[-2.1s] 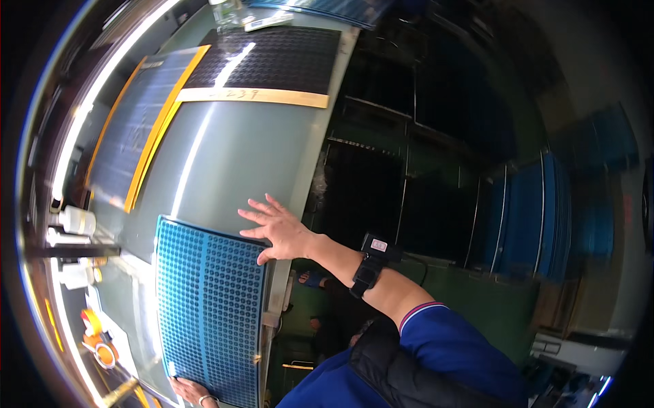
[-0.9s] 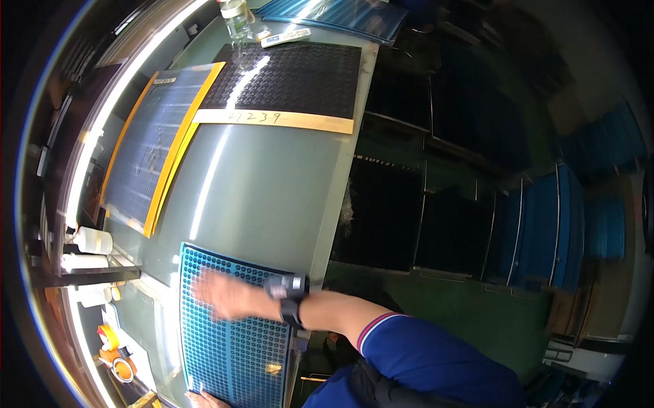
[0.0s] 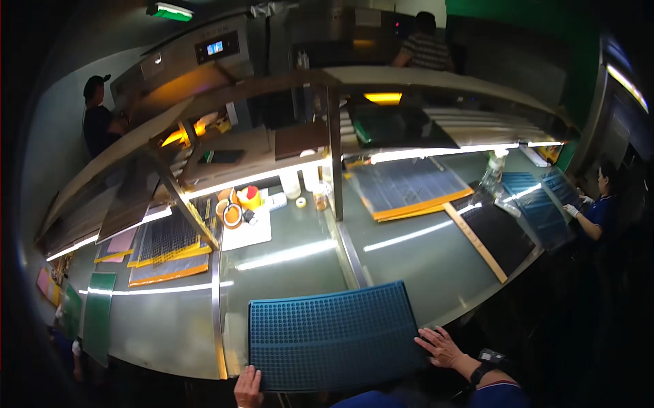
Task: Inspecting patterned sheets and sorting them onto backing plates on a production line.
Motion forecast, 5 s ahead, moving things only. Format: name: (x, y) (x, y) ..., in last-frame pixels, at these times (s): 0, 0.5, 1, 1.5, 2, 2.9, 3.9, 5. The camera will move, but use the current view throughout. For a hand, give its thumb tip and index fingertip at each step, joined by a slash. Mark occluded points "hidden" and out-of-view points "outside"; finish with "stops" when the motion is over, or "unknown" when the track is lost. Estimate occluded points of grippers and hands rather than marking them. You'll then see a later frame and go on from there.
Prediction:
blue dot-patterned panel: (332, 339) (276, 251) (415, 78) (406, 85) (406, 85) hidden hidden hidden
black circuit-patterned film: (399, 126) (399, 126) (399, 126) (394, 127) (404, 211) (215, 343) hidden hidden
blue backing plate: hidden hidden hidden (394, 129) (404, 211) (215, 343) hidden hidden
left hand: (255, 386)/(258, 371) (135, 342)/(109, 331) (297, 372)/(294, 362) (301, 389)/(294, 382) (316, 378)/(313, 370) (166, 367)/(167, 373) (345, 382)/(349, 375) outside
right hand: (429, 358)/(417, 340) (446, 234)/(449, 226) (441, 103)/(439, 103) (410, 147)/(407, 151) (425, 265)/(423, 260) (357, 406)/(358, 400) outside (460, 399)/(466, 402)

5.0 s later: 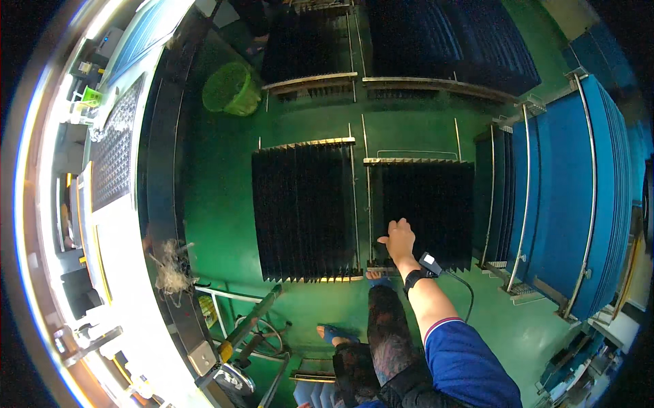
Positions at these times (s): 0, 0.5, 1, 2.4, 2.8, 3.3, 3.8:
left hand: outside/(307, 405) outside/(310, 404) outside/(314, 403) outside outside outside outside
right hand: (380, 239)/(392, 232) (390, 221)/(397, 217) (396, 214)/(397, 216) (213, 387)/(212, 383) (202, 393)/(204, 392) outside/(226, 406) outside

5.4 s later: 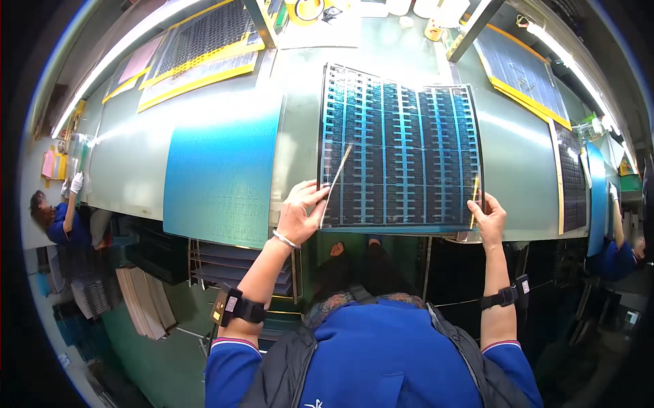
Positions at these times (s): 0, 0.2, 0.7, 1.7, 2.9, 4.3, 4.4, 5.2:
black circuit-patterned film: (401, 153) (401, 157) (400, 159) (403, 155) (400, 159) (404, 154) (404, 156) (434, 103)
blue backing plate: (401, 158) (401, 158) (401, 158) (401, 158) (401, 158) (401, 158) (403, 156) (435, 103)
left hand: (325, 206)/(328, 183) (330, 221)/(331, 192) (333, 229)/(332, 192) (327, 233)/(326, 197) (339, 109)/(329, 91) (346, 222)/(325, 181) (339, 231)/(325, 190) (212, 206)/(186, 206)
right hand: (470, 203)/(477, 192) (471, 207)/(478, 198) (470, 209)/(477, 199) (464, 116)/(463, 104) (455, 122)/(466, 108) (462, 223)/(477, 193) (460, 231)/(477, 198) (544, 115)/(539, 113)

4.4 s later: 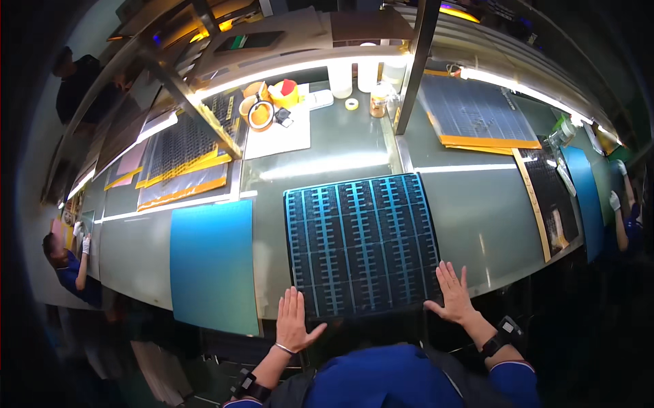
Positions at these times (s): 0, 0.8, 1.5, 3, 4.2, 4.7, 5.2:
black circuit-patterned film: (362, 245) (382, 189) hidden hidden hidden hidden hidden
blue backing plate: (214, 266) (214, 266) (176, 259) (457, 324) (478, 381) (473, 379) (478, 371)
blue backing plate: (362, 245) (381, 189) (360, 237) stops
black circuit-patterned film: hidden hidden hidden (363, 264) (356, 242) stops
left hand: (315, 317)/(296, 287) (209, 305)/(189, 306) (221, 337)/(207, 327) (271, 291)/(273, 287) (300, 292)/(289, 280) (302, 288)/(291, 277) (319, 280)/(308, 269)
right hand: (429, 297)/(441, 264) (487, 170)/(484, 168) (349, 291)/(343, 268) (476, 366)/(480, 353) (462, 395)/(469, 395) (457, 393)/(465, 392) (467, 382)/(475, 381)

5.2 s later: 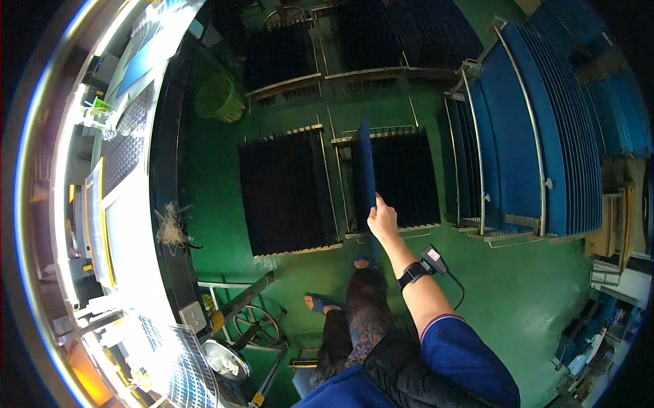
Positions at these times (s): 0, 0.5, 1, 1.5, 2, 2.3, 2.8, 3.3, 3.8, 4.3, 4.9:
black circuit-patterned film: (176, 365) (176, 363) (180, 383) (186, 370) (197, 368) (179, 374) (173, 378) (178, 363) (177, 359) (175, 364) (178, 357)
left hand: (194, 395)/(194, 395) (188, 397)/(188, 397) outside outside outside/(245, 403) outside/(219, 406) outside (211, 399)/(203, 396) (223, 399)/(206, 393) (225, 400)/(205, 393) (232, 402)/(212, 393)
right hand: (373, 207)/(376, 189) (365, 194)/(367, 178) (359, 218)/(368, 207) (219, 297)/(233, 306) (174, 348)/(174, 341) (151, 346)/(148, 336) (141, 341)/(141, 333) (157, 319)/(156, 313) (155, 312)/(152, 305) unknown

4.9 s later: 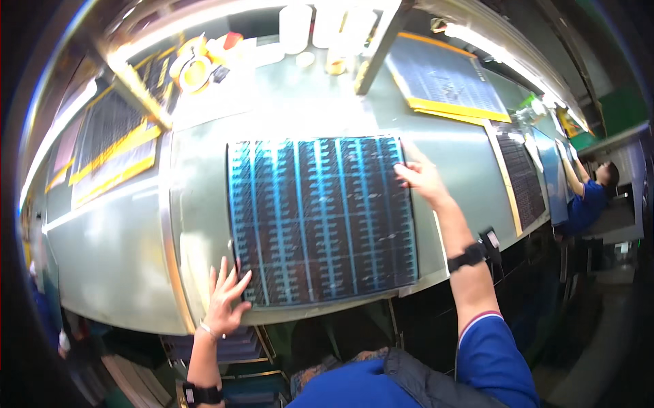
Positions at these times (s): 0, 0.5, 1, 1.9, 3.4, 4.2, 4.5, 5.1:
blue backing plate: (322, 221) (322, 221) (322, 221) (322, 221) (322, 221) (339, 254) outside hidden
black circuit-patterned film: (322, 221) (322, 217) (322, 218) (331, 217) (325, 220) (339, 265) outside hidden
left hand: (248, 309)/(251, 273) (245, 311)/(249, 278) (245, 314)/(248, 280) (252, 166)/(245, 147) (248, 292)/(222, 267) (244, 317)/(245, 312) (64, 298)/(66, 208) (69, 193)/(80, 183)
right hand: (397, 170)/(403, 145) (394, 155)/(396, 140) (392, 158)/(392, 147) (380, 193)/(398, 158) (404, 270)/(418, 239) (417, 307)/(411, 297) (500, 164)/(493, 131) (424, 96)/(406, 86)

